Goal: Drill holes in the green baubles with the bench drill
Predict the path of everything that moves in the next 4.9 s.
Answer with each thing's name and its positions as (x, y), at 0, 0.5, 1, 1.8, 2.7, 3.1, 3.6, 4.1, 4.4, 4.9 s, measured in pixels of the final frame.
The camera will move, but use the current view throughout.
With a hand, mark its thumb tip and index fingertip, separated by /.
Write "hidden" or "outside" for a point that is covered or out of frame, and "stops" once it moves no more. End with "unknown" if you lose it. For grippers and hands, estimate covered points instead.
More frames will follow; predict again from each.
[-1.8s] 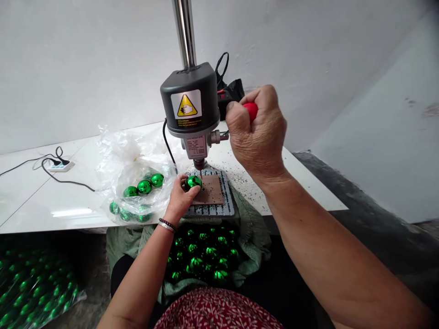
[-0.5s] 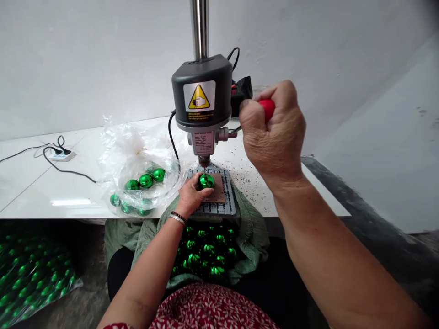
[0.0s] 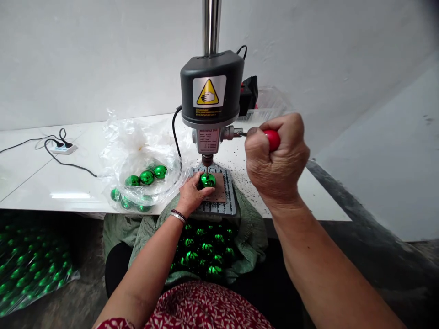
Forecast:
drill feed lever with red knob: (270, 140) (264, 157) (274, 107) (277, 93) (273, 89) (274, 90) (276, 96) (276, 118) (274, 131) (269, 145)
shiny green bauble: (160, 172) (160, 172) (160, 172) (161, 171) (197, 180) (202, 178) (206, 181) stops
left hand: (213, 188)/(206, 174) (212, 188)/(205, 174) (213, 188)/(207, 177) (157, 175)/(165, 170) (201, 179)/(199, 177) (209, 181)/(204, 174) (211, 187)/(204, 173) stops
right hand: (257, 131)/(260, 137) (252, 147)/(255, 150) (256, 102)/(262, 111) (259, 87)/(265, 95) (251, 82)/(268, 91) (254, 80)/(271, 88) (255, 88)/(273, 95) (257, 111)/(265, 118) (259, 122)/(266, 129) (255, 136)/(261, 143)

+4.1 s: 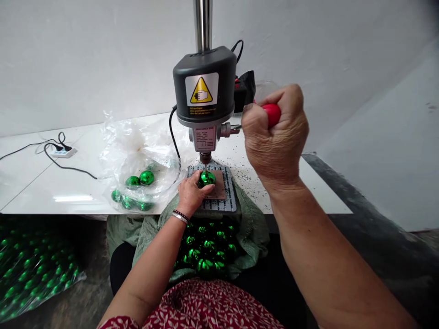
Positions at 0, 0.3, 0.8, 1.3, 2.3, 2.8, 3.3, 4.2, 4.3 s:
drill feed lever with red knob: (270, 114) (268, 127) (265, 141) (260, 157) (271, 86) (273, 88) (272, 88) (268, 86) (268, 85)
left hand: (211, 185)/(203, 171) (211, 186)/(204, 172) (212, 186)/(203, 172) (212, 186)/(202, 173) (163, 183)/(167, 179) (170, 170)/(173, 165) unknown
right hand: (252, 108)/(260, 114) (254, 119)/(261, 126) (250, 133)/(256, 140) (245, 154)/(248, 157) (254, 84)/(260, 92) (253, 81)/(260, 91) (250, 84)/(259, 89) (252, 76)/(265, 86) (248, 76)/(266, 86)

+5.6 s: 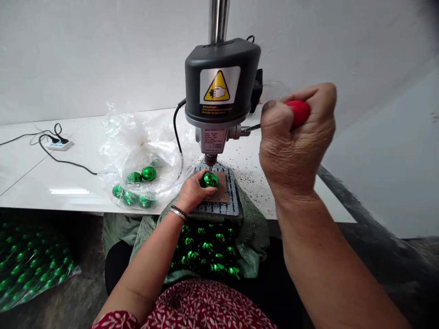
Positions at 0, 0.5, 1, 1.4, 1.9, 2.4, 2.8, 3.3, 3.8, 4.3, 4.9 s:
drill feed lever with red knob: (297, 112) (288, 141) (278, 162) (288, 134) (297, 85) (297, 85) (296, 87) (294, 85) (292, 85) (295, 85) (290, 128)
shiny green bauble: (210, 181) (210, 181) (210, 181) (209, 182) (192, 212) hidden hidden hidden hidden hidden hidden
shiny green bauble: (149, 174) (149, 174) (149, 174) (149, 174) (149, 174) (151, 173) (195, 188) (200, 183) (203, 179) (208, 180) (209, 180)
left hand: (215, 189)/(209, 171) (215, 190)/(209, 171) (215, 190)/(208, 171) (215, 190)/(208, 172) (183, 197)/(178, 182) (152, 179)/(152, 166) (195, 192)/(195, 173) (206, 184)/(203, 176) (207, 179)/(207, 174) (213, 186)/(208, 170) (213, 189)/(206, 170)
right hand: (276, 107)/(286, 114) (270, 134)/(275, 141) (259, 152)/(265, 156) (267, 127)/(273, 132) (276, 81)/(276, 93) (278, 79)/(278, 92) (269, 81)/(285, 90) (267, 76)/(289, 87) (266, 74)/(292, 87) (266, 74)/(291, 88) (270, 117)/(280, 126)

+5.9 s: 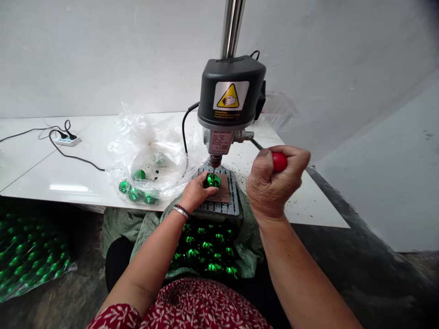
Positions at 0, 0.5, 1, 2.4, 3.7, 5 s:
drill feed lever with red knob: (278, 162) (295, 108) (296, 100) (293, 106) stops
shiny green bauble: (139, 175) (139, 175) (139, 175) (132, 176) (146, 170) (205, 179)
left hand: (216, 189)/(209, 172) (216, 189)/(211, 177) (173, 201)/(176, 193) (137, 180)/(128, 157) (151, 166)/(151, 167) (211, 181)/(208, 176)
right hand: (264, 151)/(267, 154) (273, 108)/(280, 116) (281, 95)/(282, 104) (269, 101)/(282, 105) (272, 105)/(282, 109) (272, 96)/(287, 108)

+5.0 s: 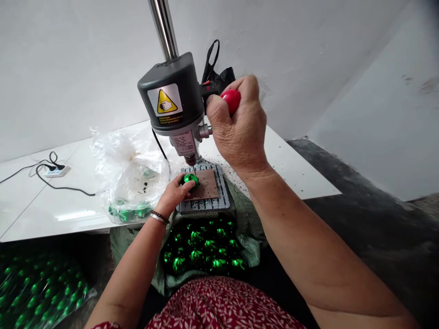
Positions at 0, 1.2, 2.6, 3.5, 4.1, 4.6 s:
drill feed lever with red knob: (230, 101) (233, 113) (233, 115) (234, 114) (235, 131) (236, 145)
left hand: (195, 181)/(193, 177) (205, 187)/(198, 172) (198, 178)/(198, 177) (205, 187)/(200, 175) stops
right hand: (209, 94)/(227, 101) (216, 110)/(228, 113) (217, 110)/(229, 114) (216, 109)/(230, 115) (219, 130)/(229, 133) (221, 143)/(227, 145)

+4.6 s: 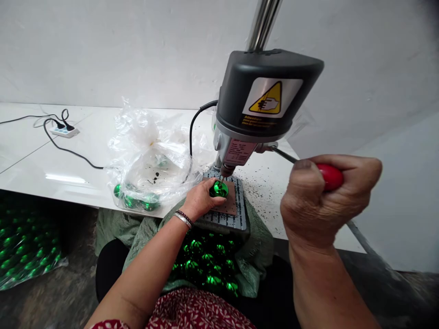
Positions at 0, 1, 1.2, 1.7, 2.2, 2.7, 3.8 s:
drill feed lever with red knob: (328, 176) (354, 115) (355, 114) (350, 117) stops
shiny green bauble: (219, 190) (217, 194) (214, 213) hidden hidden hidden hidden
shiny green bauble: hidden hidden hidden (161, 162) (161, 162) (162, 159) (213, 195)
left hand: (223, 199)/(219, 181) (222, 205)/(220, 188) (216, 230)/(218, 201) unknown
right hand: (301, 166)/(310, 171) (322, 110)/(340, 117) (322, 111)/(336, 118) (314, 111)/(331, 116) (314, 111)/(332, 114) (317, 107)/(332, 115) (325, 104)/(334, 115)

